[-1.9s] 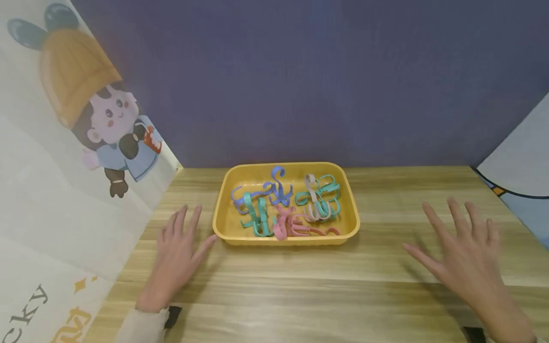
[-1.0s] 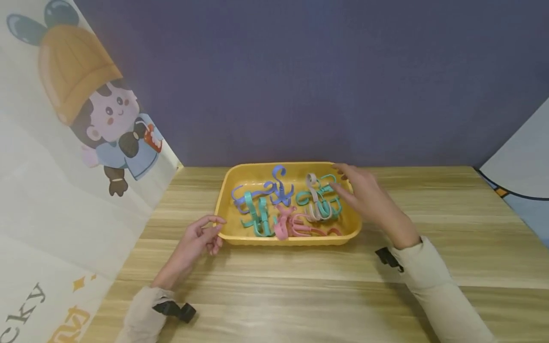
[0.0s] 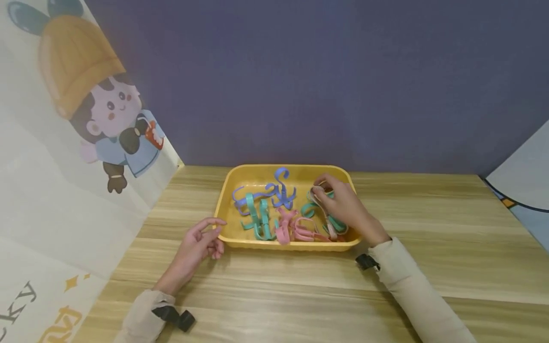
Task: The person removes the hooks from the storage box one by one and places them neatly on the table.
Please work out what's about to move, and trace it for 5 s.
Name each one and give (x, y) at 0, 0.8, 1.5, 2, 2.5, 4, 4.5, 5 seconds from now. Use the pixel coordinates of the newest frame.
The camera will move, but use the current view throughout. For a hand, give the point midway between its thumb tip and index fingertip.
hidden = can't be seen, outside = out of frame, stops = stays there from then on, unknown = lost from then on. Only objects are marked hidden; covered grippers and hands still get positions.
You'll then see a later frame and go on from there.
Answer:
beige plastic hook: (327, 215) (328, 210) (326, 202) (327, 192) (329, 186) (315, 184) (319, 193) (311, 183)
right hand: (316, 187) (333, 204) (343, 193) (342, 185) (351, 177) (338, 193) (341, 190) (331, 188)

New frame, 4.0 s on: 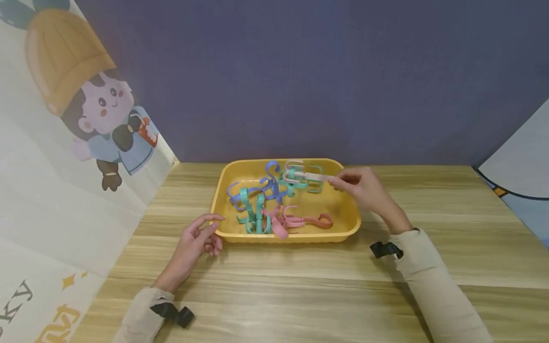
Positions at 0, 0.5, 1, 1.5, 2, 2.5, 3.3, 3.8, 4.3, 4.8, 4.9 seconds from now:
beige plastic hook: (311, 177) (316, 186) (308, 177) (307, 174) (314, 173) (350, 170) (383, 165) (382, 175) (379, 183) stops
right hand: (333, 185) (336, 182) (327, 181) (326, 173) (333, 164) (369, 155) (389, 148) (389, 158) (385, 165) stops

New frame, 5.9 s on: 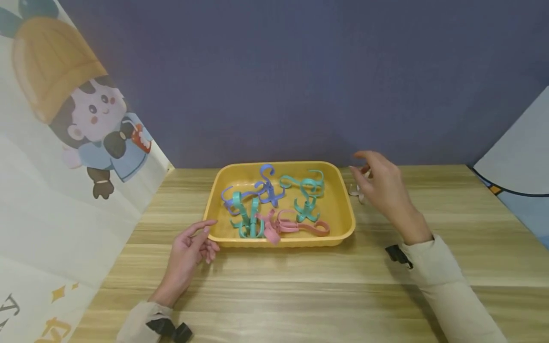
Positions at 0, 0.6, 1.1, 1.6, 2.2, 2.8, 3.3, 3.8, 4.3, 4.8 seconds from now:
teal plastic hook: (307, 205) (307, 205) (307, 205) (307, 205) (311, 204) (318, 201) (326, 203) (356, 192) (382, 181) (407, 170)
right hand: (356, 163) (318, 174) (308, 186) (309, 187) (318, 185) (323, 179) (329, 189) (364, 176) (394, 160) (416, 146)

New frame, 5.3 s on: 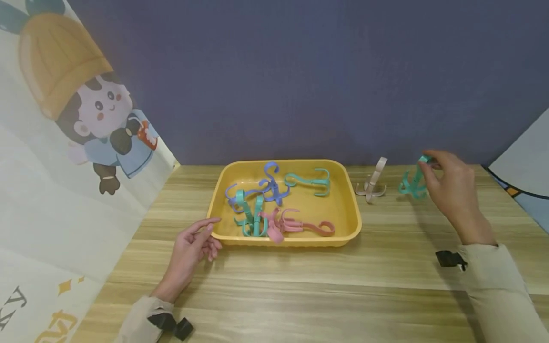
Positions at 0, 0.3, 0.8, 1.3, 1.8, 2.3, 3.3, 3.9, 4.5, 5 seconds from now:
blue plastic hook: (274, 184) (274, 184) (274, 184) (274, 184) (274, 184) (274, 184) (272, 190) (268, 189) (276, 186) (294, 184)
right hand: (427, 157) (427, 163) (430, 163) (418, 157) (344, 171) (293, 171) (268, 169) (264, 174) (270, 168) (293, 169)

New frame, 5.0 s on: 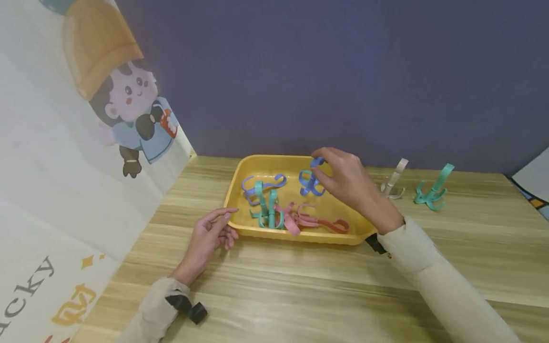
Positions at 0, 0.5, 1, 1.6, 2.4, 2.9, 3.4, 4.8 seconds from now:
blue plastic hook: (313, 179) (336, 184) (357, 189) (414, 171) (496, 164) (488, 182) (479, 192) (487, 192)
right hand: (314, 164) (336, 167) (363, 171) (433, 145) (538, 128) (516, 153) (500, 168) (512, 147)

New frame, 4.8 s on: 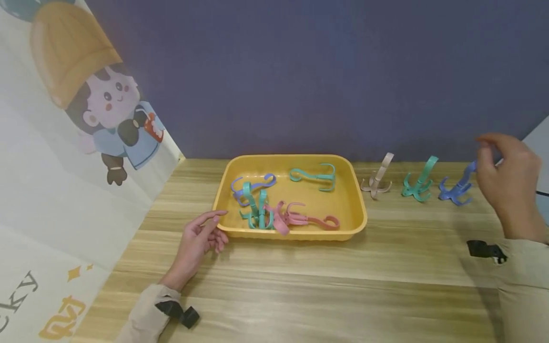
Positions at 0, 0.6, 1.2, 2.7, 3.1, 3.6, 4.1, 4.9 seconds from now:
teal plastic hook: (314, 176) (314, 176) (314, 176) (319, 175) (309, 174) (322, 175) (337, 181) (384, 184)
right hand: (491, 137) (408, 149) (318, 162) (289, 173) (299, 162) (320, 157) (341, 166) (396, 165)

